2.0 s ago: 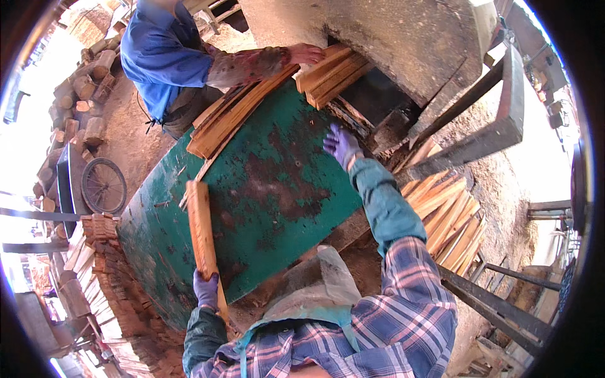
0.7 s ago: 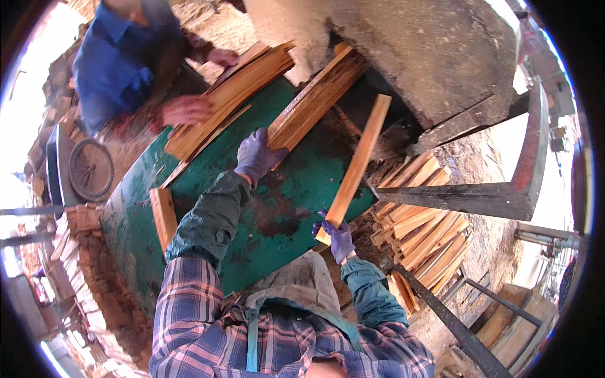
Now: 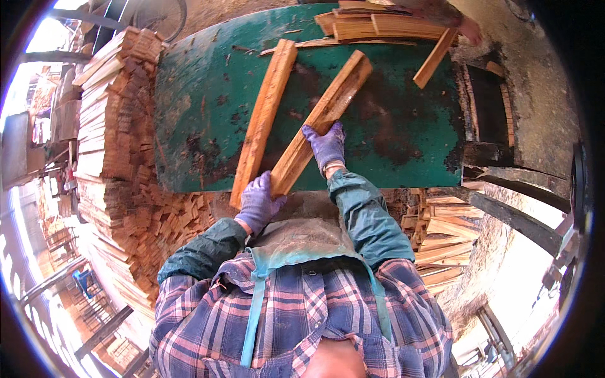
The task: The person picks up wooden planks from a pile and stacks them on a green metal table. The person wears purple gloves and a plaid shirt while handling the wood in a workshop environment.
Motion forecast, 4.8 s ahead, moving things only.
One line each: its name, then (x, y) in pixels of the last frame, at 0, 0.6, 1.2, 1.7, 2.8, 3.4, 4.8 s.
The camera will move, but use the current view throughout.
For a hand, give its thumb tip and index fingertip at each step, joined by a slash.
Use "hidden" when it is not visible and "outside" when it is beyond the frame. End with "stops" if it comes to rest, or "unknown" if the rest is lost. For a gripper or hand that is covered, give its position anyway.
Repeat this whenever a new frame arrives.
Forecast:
narrow bundle of wooden slats: (262, 118) (268, 129) (271, 126) (273, 125) (282, 118) (284, 121) (241, 119)
small bunch of brown wooden planks: (321, 118) (284, 130) (291, 130) (294, 129) (311, 123) (347, 136) hidden
left hand: (282, 196)/(268, 172) (283, 130)/(265, 103) (289, 127)/(268, 101) (288, 123)/(268, 97) (299, 123)/(279, 95) (298, 114)/(283, 81) (246, 133)/(235, 102)
right hand: (305, 129)/(331, 121) (286, 211)/(299, 212) (297, 199)/(304, 191) (302, 197)/(306, 183) (313, 187)/(312, 186) (335, 198)/(367, 183) (476, 140)/(462, 140)

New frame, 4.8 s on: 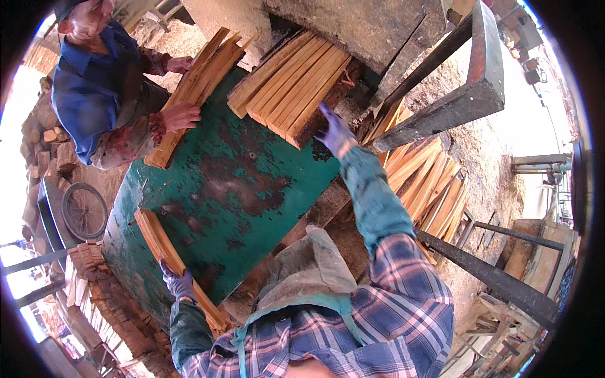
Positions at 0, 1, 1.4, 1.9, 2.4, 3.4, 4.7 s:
single wooden edge plank: (323, 102) (311, 232) (439, 141) hidden hidden hidden hidden
wide bundle of sawn slats: (298, 85) (298, 85) (298, 85) (288, 104) (286, 169) (256, 195) (256, 195)
bark-edged plank: (265, 72) (265, 72) (265, 72) (262, 81) (251, 174) (250, 184) (414, 164)
left hand: (185, 271)/(159, 259) (265, 296)/(262, 262) (331, 220)/(335, 196) (240, 121)/(226, 112) (285, 245)/(271, 228) (256, 265)/(234, 246) (200, 233)/(208, 224)
right hand: (325, 104)/(323, 114) (298, 252)/(293, 244) (450, 169)/(442, 162) (311, 118)/(312, 118) (308, 170)/(315, 164) (268, 231)/(264, 217) (423, 177)/(419, 175)

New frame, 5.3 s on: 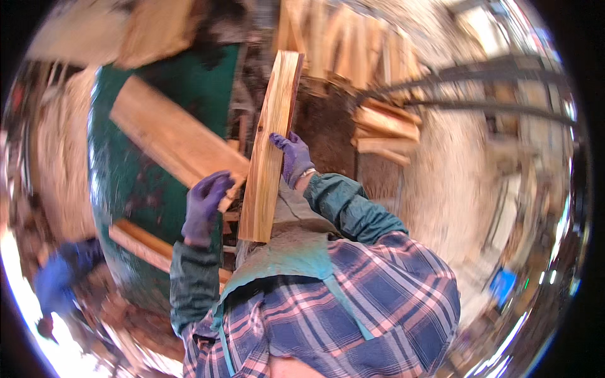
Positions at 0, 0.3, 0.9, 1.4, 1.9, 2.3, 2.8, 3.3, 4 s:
narrow bundle of wooden slats: (156, 251) (156, 251) (156, 251) (156, 251) (174, 248) (180, 256) (183, 326) (149, 377) hidden
wide bundle of sawn slats: (178, 140) (178, 140) (178, 137) (174, 220) (171, 236) (174, 248) (170, 327) (134, 377) hidden
flat light wooden plank: (271, 144) (347, 153) hidden hidden hidden hidden hidden hidden hidden
left hand: (220, 183)/(227, 175) (184, 180)/(185, 172) (206, 195)/(197, 188) (205, 265)/(195, 267) (190, 259)/(186, 255) (182, 265)/(178, 260) (192, 331)/(195, 337) outside (185, 298)/(185, 292)
right hand: (275, 133)/(274, 130) (362, 141)/(355, 145) (187, 117)/(187, 102) (174, 210)/(167, 188) (174, 204)/(172, 195) (159, 207)/(166, 214) (144, 290)/(154, 291) (114, 377)/(111, 370) (171, 269)/(169, 274)

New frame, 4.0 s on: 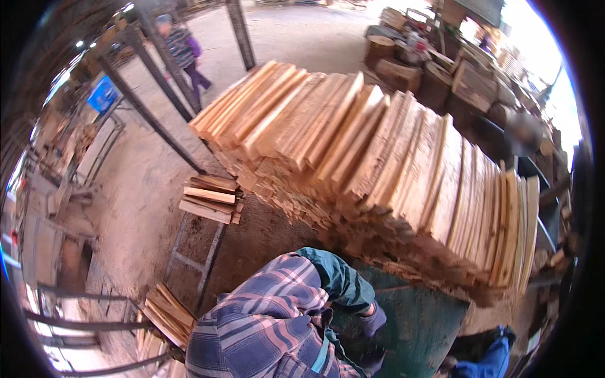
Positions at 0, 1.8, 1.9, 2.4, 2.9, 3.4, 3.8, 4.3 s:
left hand: (369, 336)/(371, 331) outside outside outside outside outside outside (377, 375)/(378, 372)
right hand: (378, 340)/(388, 331) outside outside outside outside outside outside outside

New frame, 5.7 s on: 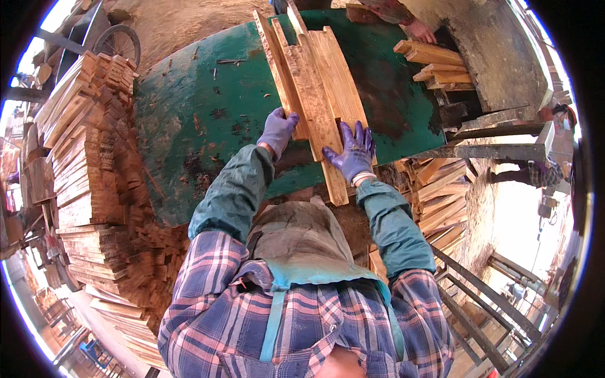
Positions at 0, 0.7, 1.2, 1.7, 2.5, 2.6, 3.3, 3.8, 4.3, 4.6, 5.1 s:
large bundle of uneven slats: (317, 97) (316, 110) (272, 69) (229, 77) (221, 89) (214, 92) (61, 166) (65, 151) hidden hidden hidden
bundle of orange-brown slats: (435, 66) (435, 66) (435, 66) (435, 66) (435, 66) (435, 66) (435, 66) (435, 66) (435, 66) (435, 66) (389, 71)
left hand: (297, 116)/(294, 114) (289, 104)/(281, 97) (252, 111)/(209, 85) (247, 166)/(197, 130) (225, 180)/(187, 147) (227, 177)/(187, 152) (52, 191)/(62, 175) (75, 150)/(75, 172) (79, 157)/(70, 155) (253, 118)/(249, 99) (384, 53)/(375, 35)
right hand: (328, 148)/(346, 121) (343, 91)/(335, 93) (312, 61)/(297, 54) (286, 117)/(279, 110) (275, 118)/(270, 108) (266, 123)/(261, 111) (43, 142)/(55, 129) (80, 106)/(83, 92) (230, 131)/(229, 131) (373, 131)/(369, 129) (402, 96)/(402, 108)

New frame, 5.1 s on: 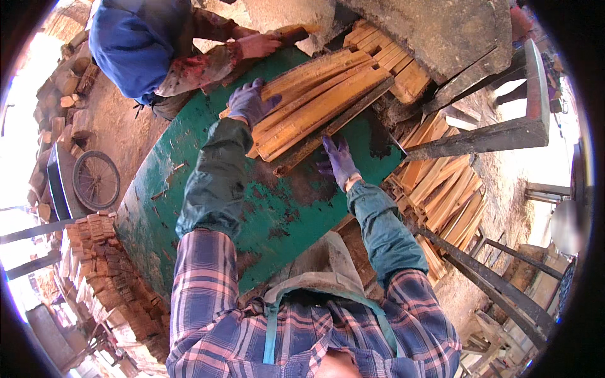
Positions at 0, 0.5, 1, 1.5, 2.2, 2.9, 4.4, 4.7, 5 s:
bundle of orange-brown slats: (307, 102) (289, 172) (275, 207) (280, 202) (286, 219) (286, 219) (225, 253) (194, 286) (130, 356)
dark bark-edged offcut planks: (336, 125) (316, 164) (300, 198) (310, 177) (259, 199) (423, 238) hidden hidden hidden
narrow bark-edged slat: hidden (266, 148) (258, 197) (257, 199) (247, 222) (418, 246) hidden hidden hidden
left hand: (277, 100)/(261, 82) (270, 211)/(250, 197) (275, 263)/(267, 248) (294, 258)/(282, 238) (296, 278)/(293, 266) (360, 305)/(364, 285) (225, 274)/(216, 249) (201, 302)/(189, 283) (151, 351)/(144, 345)
right hand: (323, 137)/(339, 138) (312, 191)/(320, 179) (321, 232)/(325, 218) (330, 232)/(332, 218) (295, 242)/(301, 237) (399, 268)/(397, 260) (246, 235)/(244, 231) (206, 261)/(208, 256) (127, 334)/(125, 323)

